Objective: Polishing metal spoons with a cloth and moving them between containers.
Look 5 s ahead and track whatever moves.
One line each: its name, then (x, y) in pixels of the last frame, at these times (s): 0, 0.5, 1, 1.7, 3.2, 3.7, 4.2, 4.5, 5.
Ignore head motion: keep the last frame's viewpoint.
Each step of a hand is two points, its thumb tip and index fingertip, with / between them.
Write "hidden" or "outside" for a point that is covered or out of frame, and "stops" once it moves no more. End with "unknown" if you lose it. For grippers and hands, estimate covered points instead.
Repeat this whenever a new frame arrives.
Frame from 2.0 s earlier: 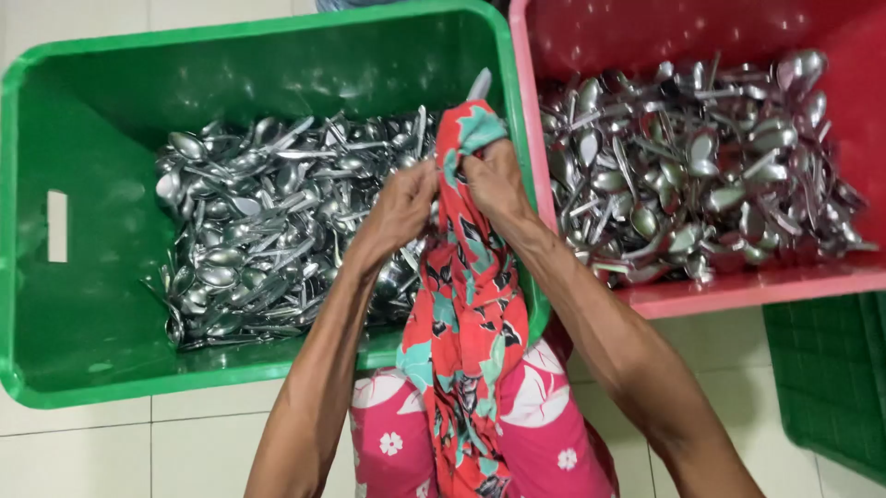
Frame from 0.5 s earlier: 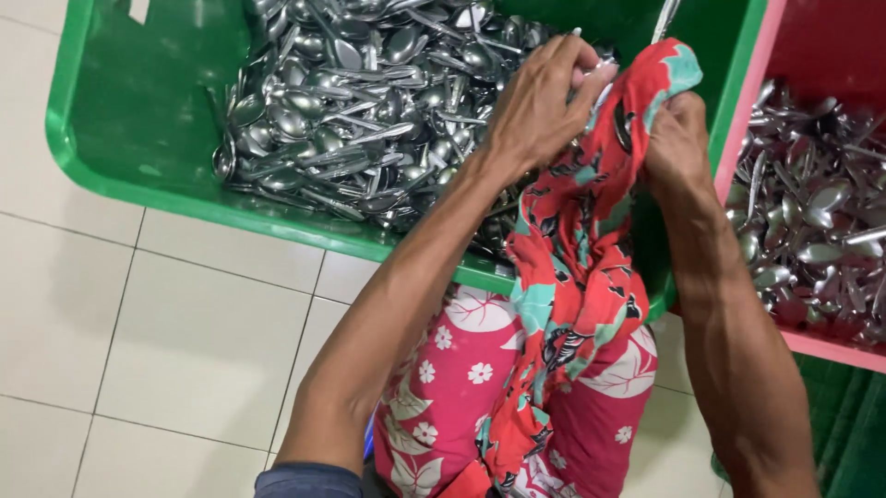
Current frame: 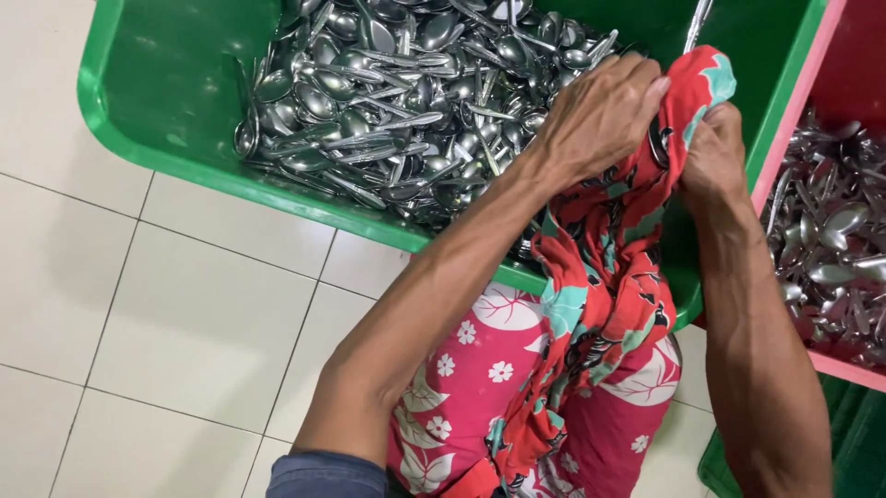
red floral cloth: (602, 270) (599, 273) (620, 267) (619, 240) (593, 256) (637, 258) (616, 242) stops
metal spoon: (698, 28) (623, 26) (643, 20) (679, 71) outside (633, 6) outside (672, 8) (646, 22)
left hand: (655, 88)/(649, 95) (630, 41)/(630, 63) (641, 45)/(650, 52) (654, 105)/(658, 118) (690, 8)/outside (614, 60)/(630, 62) (677, 79)/(652, 107) (673, 119)/(663, 143) (666, 124)/(681, 97)
right hand: (672, 104)/(671, 128) (623, 151)/(610, 147) (626, 118)/(611, 126) (744, 72)/(725, 64) (608, 135)/(591, 93) (683, 126)/(675, 106) (683, 100)/(664, 78) (720, 81)/(705, 69) (733, 76)/(712, 68)

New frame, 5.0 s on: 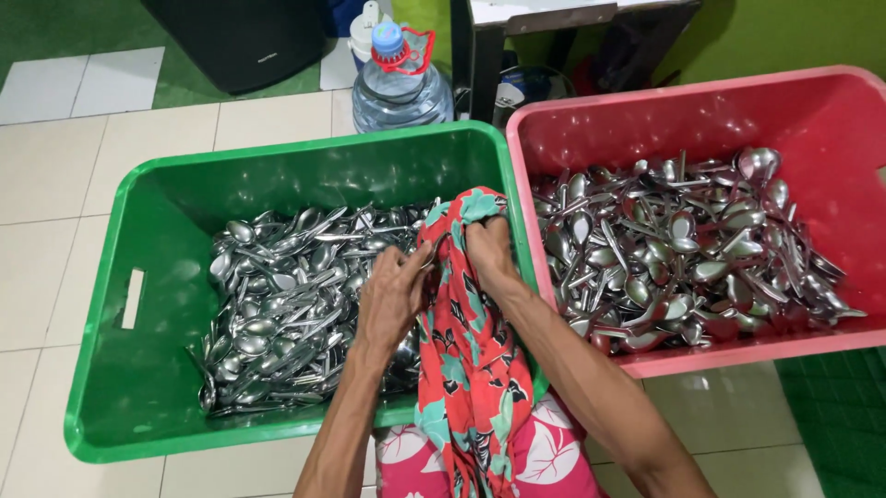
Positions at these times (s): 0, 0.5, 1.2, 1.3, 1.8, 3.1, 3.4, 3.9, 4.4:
red floral cloth: (468, 346) (467, 345) (467, 370) (467, 367) (463, 386) (481, 344) (479, 344) (473, 338) (469, 338)
metal spoon: (385, 222) (378, 234) (418, 279) (423, 274) hidden hidden hidden hidden hidden
left hand: (429, 268)/(431, 248) (381, 239)/(363, 224) (414, 264)/(429, 272) (411, 267)/(424, 279) (512, 157)/(493, 119) (394, 291)/(396, 287) (407, 292)/(408, 286) (415, 309)/(400, 310) (394, 272)/(388, 279)
right hand: (468, 217)/(467, 211) (455, 228)/(450, 221) (437, 250)/(439, 224) (431, 245)/(438, 223) (428, 240)/(425, 230) (512, 186)/(508, 195) (486, 189)/(495, 188) (456, 217)/(468, 173) (479, 196)/(468, 196)

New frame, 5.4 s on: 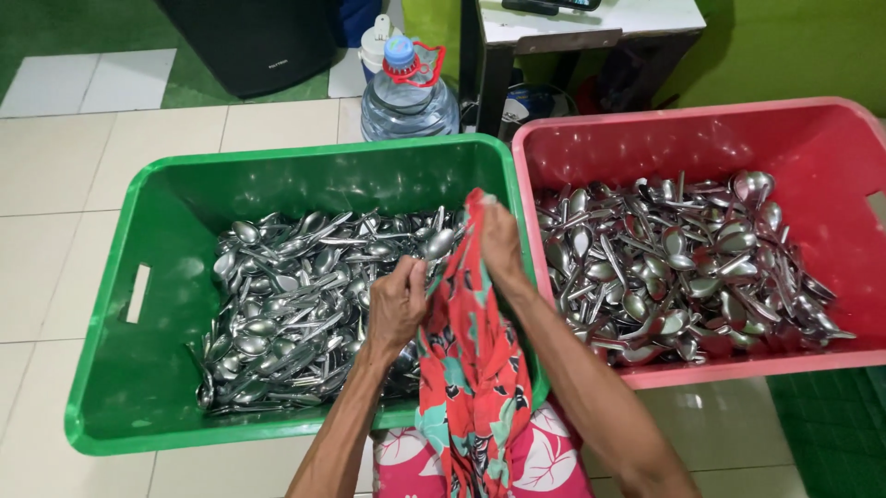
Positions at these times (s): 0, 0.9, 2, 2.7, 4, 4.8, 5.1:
red floral cloth: (468, 353) (475, 355) (474, 384) (470, 364) (473, 370) (473, 380) (469, 371)
metal spoon: (432, 252) (432, 255) (409, 233) (410, 238) (445, 195) (403, 242) (397, 245)
left hand: (422, 265)/(423, 281) (404, 261)/(423, 271) (367, 244)/(417, 241) (390, 244)/(395, 248) (469, 307)/(459, 312) (376, 251)/(397, 242) (411, 262)/(427, 287)
right hand: (488, 206)/(476, 226) (479, 206)/(493, 202) (409, 291)/(407, 255) (445, 238)/(460, 241) (446, 233)/(450, 234) (423, 253)/(426, 253) (428, 235)/(422, 218)

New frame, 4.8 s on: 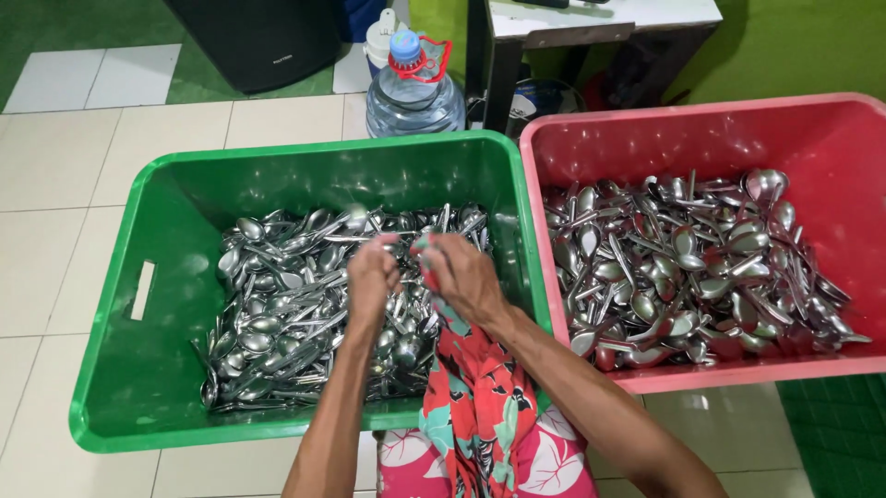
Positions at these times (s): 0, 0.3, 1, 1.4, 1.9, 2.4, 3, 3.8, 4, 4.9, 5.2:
red floral cloth: (473, 376) (469, 367) (474, 383) (470, 378) (470, 402) (472, 379) (470, 364) (465, 376) (471, 371) stops
metal spoon: (401, 238) (396, 240) (383, 245) (412, 258) hidden hidden hidden hidden hidden hidden hidden
metal spoon: hidden hidden hidden hidden hidden hidden hidden (418, 265) (417, 264) (400, 241) (385, 235)
left hand: (374, 247)/(395, 237) (410, 257)/(426, 282) (375, 266)/(388, 266) (403, 264)/(415, 271) (489, 215)/(491, 184) (387, 281)/(386, 275) (389, 278)/(386, 274) (408, 271)/(417, 287) (405, 270)/(415, 286) (384, 262)/(403, 277) (388, 257)/(406, 273)
right hand: (421, 248)/(424, 248) (427, 230)/(420, 213) (443, 260)/(446, 251) (429, 243)/(428, 234) (449, 282)/(454, 271) (437, 259)/(452, 240) (444, 248)/(444, 226) (435, 237)/(436, 232) (436, 239)/(441, 236) (447, 227)/(456, 225) (442, 242)/(449, 231)

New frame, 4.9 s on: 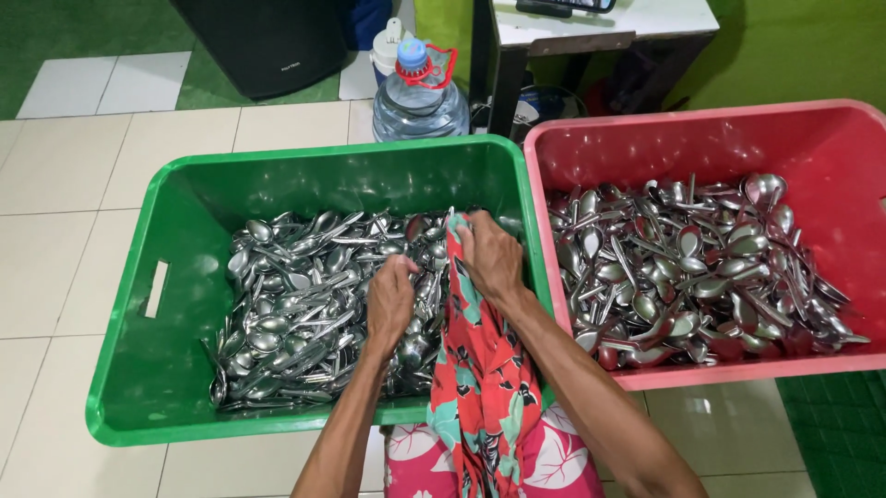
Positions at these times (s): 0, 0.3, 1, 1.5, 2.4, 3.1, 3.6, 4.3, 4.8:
red floral cloth: (482, 360) (479, 365) (477, 372) (489, 353) (475, 399) (474, 412) (474, 401) (472, 413) (467, 423)
metal spoon: (413, 242) (398, 236) (401, 204) (414, 249) (438, 282) (440, 282) (441, 282) (404, 284) (401, 265)
left hand: (397, 262)/(415, 277) (401, 257)/(418, 274) (426, 239)/(424, 262) (464, 296)/(429, 303) (441, 300)/(445, 317) (419, 315)/(430, 325) (424, 314)/(429, 311) (385, 257)/(408, 255) (393, 252)/(420, 251)
right hand: (459, 229)/(468, 227) (454, 243)/(460, 233) (491, 220)/(489, 202) (516, 224)/(492, 225) (443, 271)/(463, 258) (441, 274)/(437, 264) (438, 291)/(444, 299) (423, 325)/(432, 331) (431, 302)/(418, 283)

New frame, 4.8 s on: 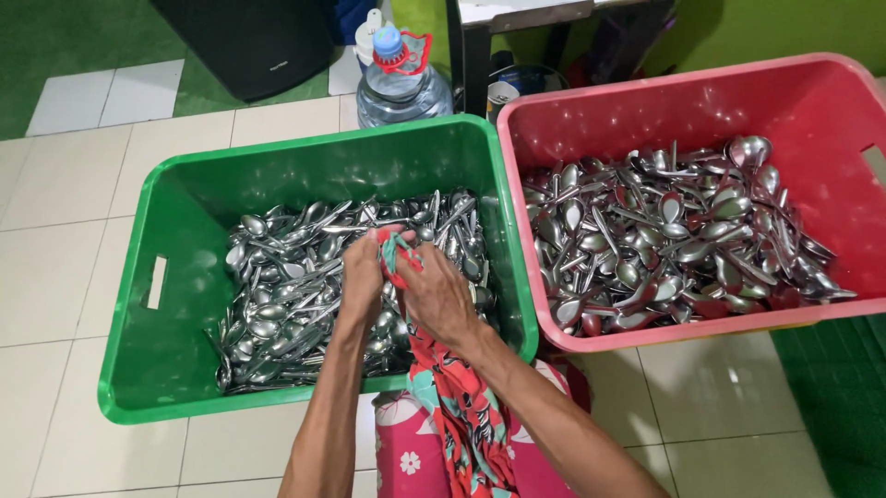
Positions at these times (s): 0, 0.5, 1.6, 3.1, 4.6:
red floral cloth: (450, 387) (451, 387) (458, 403) (455, 419) (456, 400)
metal spoon: (381, 244) (375, 224) (372, 225) hidden hidden
left hand: (371, 232)/(398, 229) (387, 240)/(405, 229) (353, 241)/(374, 224) (456, 212)/(452, 189) (356, 270)/(371, 278)
right hand: (410, 276)/(397, 260) (406, 284)/(420, 282) (393, 307)/(396, 294) (389, 335)/(406, 334) (406, 298)/(418, 293)

